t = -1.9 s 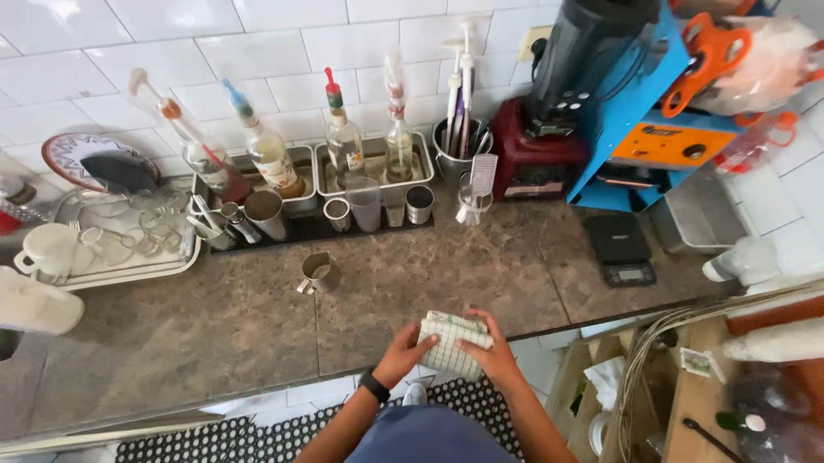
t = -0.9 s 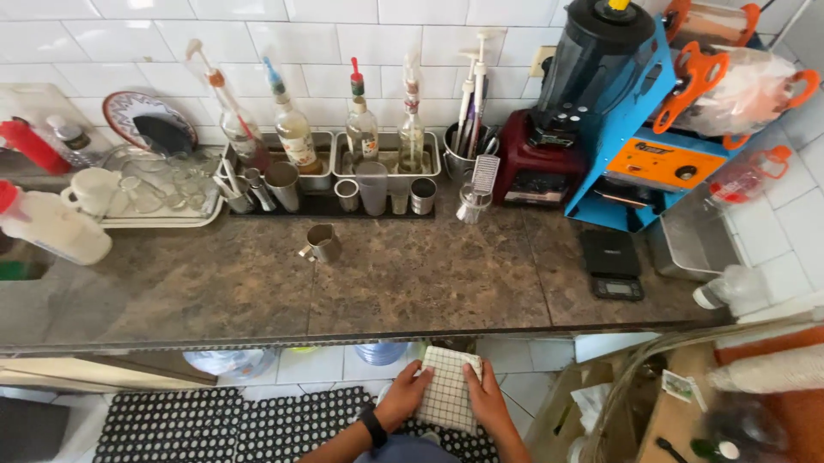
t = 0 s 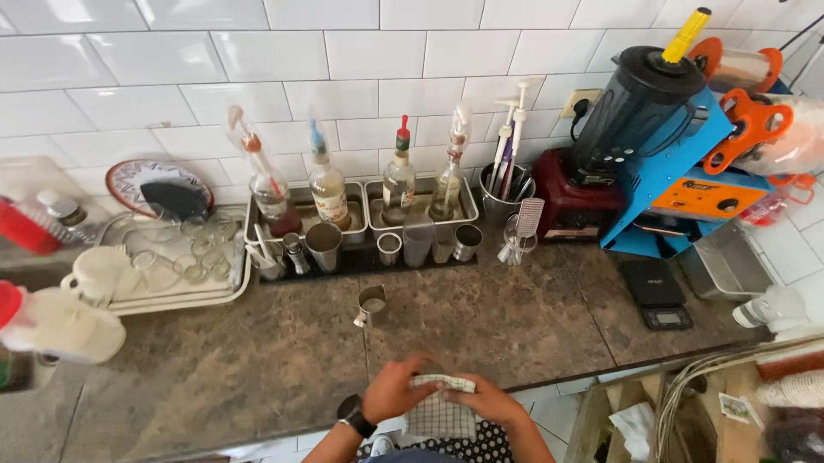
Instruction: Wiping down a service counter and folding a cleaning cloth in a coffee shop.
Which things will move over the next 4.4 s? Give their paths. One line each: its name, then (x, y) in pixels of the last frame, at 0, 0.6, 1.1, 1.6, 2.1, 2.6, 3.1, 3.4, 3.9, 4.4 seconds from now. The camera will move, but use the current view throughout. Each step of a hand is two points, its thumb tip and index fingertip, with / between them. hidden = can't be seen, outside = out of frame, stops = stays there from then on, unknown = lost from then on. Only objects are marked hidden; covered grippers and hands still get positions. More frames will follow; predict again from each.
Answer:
white checked cleaning cloth: (440, 406) (422, 393) (428, 381) (471, 348) (487, 332) (485, 327) (483, 332) (475, 333) (474, 323) (485, 326)
small steel milk pitcher: (372, 305) (372, 305) (372, 305) (372, 305) (372, 305) (374, 298) (374, 301) (422, 316) (438, 321) (442, 327)
left hand: (437, 389)/(435, 364) (398, 368)/(396, 354) (401, 351)/(394, 336) (450, 319)/(437, 308) (406, 293)/(384, 277) (389, 311)/(355, 285) (387, 312)/(375, 285) (433, 331)/(422, 300) (445, 337)/(431, 306) (444, 343)/(429, 310)
right hand: (448, 396)/(437, 390) (452, 389)/(432, 374) (448, 382)/(441, 390) (487, 342)/(453, 322) (535, 315)/(484, 305) (523, 303)/(477, 301) (505, 309)/(472, 308) (495, 313)/(476, 312) (489, 306)/(469, 304) (499, 307)/(479, 304)

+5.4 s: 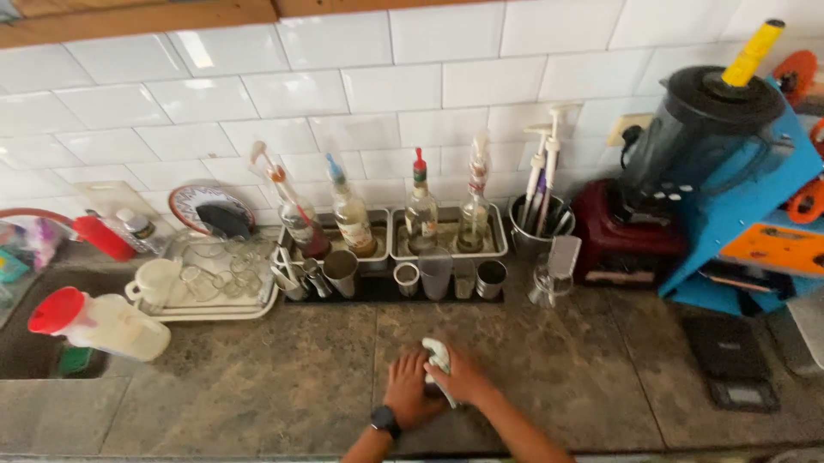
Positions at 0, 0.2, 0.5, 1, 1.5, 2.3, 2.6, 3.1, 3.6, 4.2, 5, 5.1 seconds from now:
white checked cleaning cloth: (439, 364) (439, 357) (434, 368) (426, 375) (420, 366) (412, 370) (409, 367) (410, 370) (413, 367) (425, 375) stops
small steel milk pitcher: (430, 382) (431, 378) (427, 383) (422, 385) (416, 368) (407, 369) stops
left hand: (444, 397)/(428, 352) (445, 393)/(426, 352) (438, 395)/(425, 355) (426, 387)/(421, 359) (419, 396)/(398, 355) (413, 398)/(381, 357) (413, 401)/(378, 360) (418, 403)/(380, 363) (416, 402)/(379, 361) (414, 399)/(382, 361) stops
right hand: (430, 366)/(432, 342) (429, 364)/(441, 341) (427, 378)/(436, 348) (419, 394)/(427, 350) (408, 378)/(430, 348) (396, 382)/(426, 354) (395, 383)/(422, 351) (396, 387)/(420, 350) (398, 376)/(417, 355) (411, 371)/(427, 369) (411, 396)/(429, 360) (410, 385)/(427, 355)

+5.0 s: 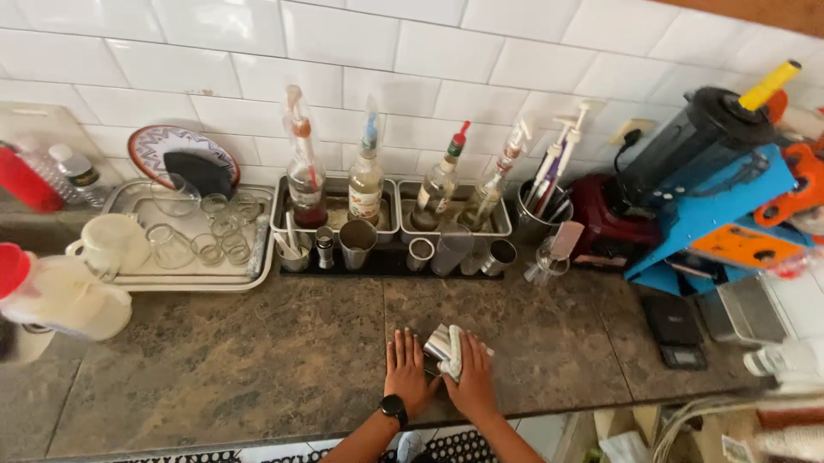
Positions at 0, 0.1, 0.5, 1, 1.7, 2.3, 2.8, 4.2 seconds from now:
white checked cleaning cloth: (455, 352) (461, 348) (444, 346) (449, 343) (449, 337) (451, 341) (464, 341) (458, 334)
small steel milk pitcher: (439, 345) (439, 345) (439, 345) (439, 345) (439, 345) (446, 351) (456, 349) (445, 342)
left hand: (442, 373)/(413, 335) (444, 372)/(413, 335) (445, 374)/(414, 338) (446, 371)/(424, 336) (454, 369)/(425, 334) (459, 372)/(446, 322) (466, 367)/(452, 321) (464, 401)/(444, 369)
right hand: (442, 368)/(461, 333) (447, 357)/(460, 329) (440, 366)/(444, 319) (445, 361)/(448, 323) (441, 345)/(461, 328) (449, 357)/(452, 322) (456, 351)/(458, 322) (449, 341)/(458, 321)

